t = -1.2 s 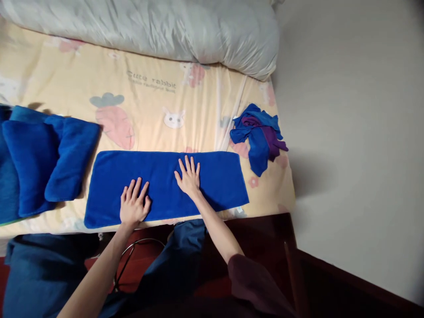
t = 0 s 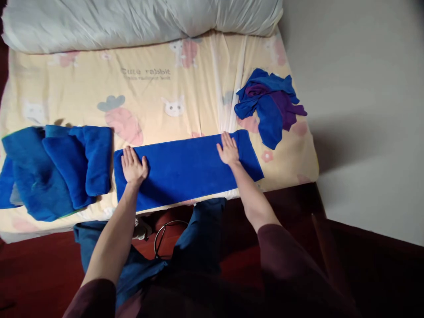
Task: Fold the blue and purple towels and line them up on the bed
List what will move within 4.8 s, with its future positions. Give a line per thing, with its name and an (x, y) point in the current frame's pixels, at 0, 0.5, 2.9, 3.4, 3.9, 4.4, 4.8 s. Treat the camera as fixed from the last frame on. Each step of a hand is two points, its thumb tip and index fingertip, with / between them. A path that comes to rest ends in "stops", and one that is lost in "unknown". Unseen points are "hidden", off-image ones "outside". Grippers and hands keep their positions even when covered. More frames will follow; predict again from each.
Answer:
left hand: (145, 158)/(131, 148) (137, 156)/(123, 146) (118, 162)/(122, 154) (122, 147)/(122, 144) (184, 162)/(181, 149) (141, 155)/(127, 146) (171, 165)/(163, 151)
right hand: (219, 145)/(222, 134) (250, 137)/(254, 127) (252, 149)/(250, 146) (256, 139)/(254, 135) (188, 161)/(185, 150) (245, 144)/(252, 135) (215, 156)/(219, 144)

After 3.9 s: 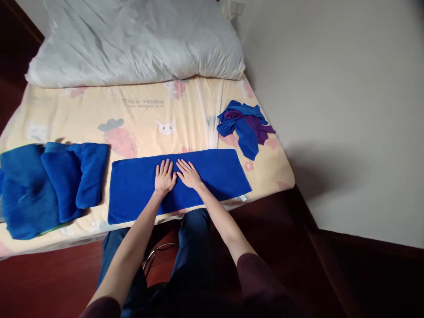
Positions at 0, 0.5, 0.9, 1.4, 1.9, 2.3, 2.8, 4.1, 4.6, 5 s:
left hand: (175, 173)/(173, 162) (135, 167)/(123, 160) (163, 175)/(156, 163) (162, 193)/(160, 180) (129, 202)/(121, 188) (127, 229)/(120, 214) (141, 276)/(148, 264) (175, 188)/(180, 187) (183, 156)/(186, 154) (185, 152)/(184, 152)
right hand: (179, 172)/(177, 162) (229, 156)/(235, 149) (203, 167)/(206, 156) (199, 183)/(200, 172) (240, 180)/(245, 171) (223, 195)/(226, 186) (190, 246)/(189, 232) (191, 208)/(190, 201) stops

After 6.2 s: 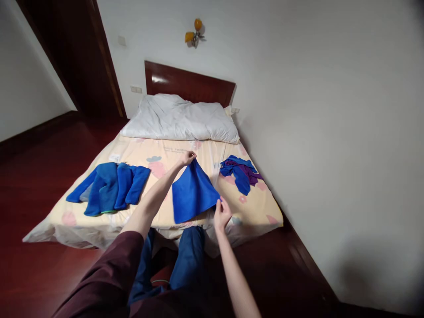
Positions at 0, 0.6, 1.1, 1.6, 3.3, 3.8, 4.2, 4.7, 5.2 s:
long royal blue towel: (193, 192) (188, 164) (174, 186) (173, 193) (175, 199) stops
left hand: (196, 157)/(196, 157) (158, 128)/(156, 124) (136, 158)/(136, 154) (146, 161)/(144, 159) (155, 208)/(152, 211) (161, 177)/(161, 179) stops
right hand: (220, 200)/(220, 197) (229, 145)/(231, 144) (215, 168)/(220, 165) (209, 168)/(212, 166) (193, 208)/(195, 209) (190, 178)/(192, 182) stops

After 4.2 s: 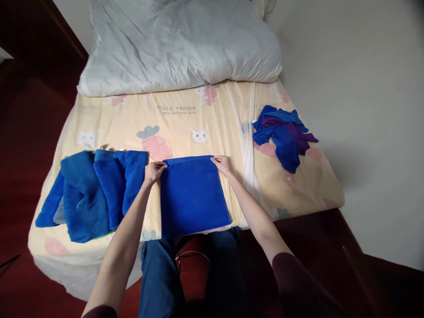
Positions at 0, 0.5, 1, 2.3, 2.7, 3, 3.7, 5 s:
left hand: (167, 166)/(166, 164) (165, 159)/(164, 157) (165, 161)/(165, 160) (179, 167)/(174, 156) (187, 176)/(184, 163) (177, 185)/(174, 172) (176, 203)/(172, 189) (157, 238)/(156, 228)
right hand: (209, 157)/(211, 160) (212, 153)/(212, 156) (211, 156)/(211, 157) (203, 164)/(208, 154) (193, 172)/(192, 161) (203, 178)/(203, 167) (205, 196)/(207, 183) (230, 224)/(226, 218)

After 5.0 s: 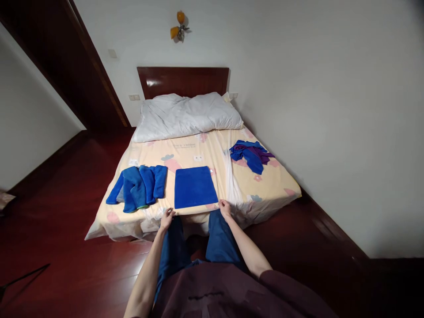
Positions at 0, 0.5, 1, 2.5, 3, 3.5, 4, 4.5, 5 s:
right hand: (219, 200)/(217, 200) (217, 199)/(216, 199) (218, 201)/(218, 206) (219, 207)/(214, 201) (218, 202)/(217, 202) (218, 199)/(218, 201) (218, 199)/(217, 201) (222, 199)/(223, 197) (214, 208)/(210, 200)

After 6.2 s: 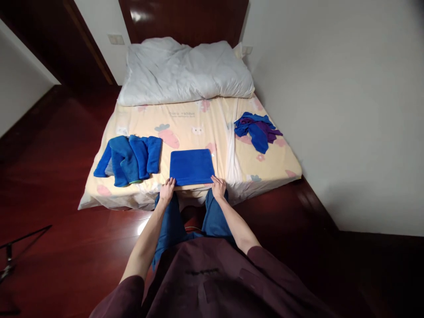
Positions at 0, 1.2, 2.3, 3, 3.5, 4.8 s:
long royal blue towel: (191, 167) (192, 171) (192, 171) (192, 170) (192, 170) (194, 176)
left hand: (171, 186)/(177, 179) (170, 184)/(170, 185) (171, 183)/(170, 185) (179, 188)/(177, 177) (174, 187)/(176, 177) (172, 184)/(171, 180)

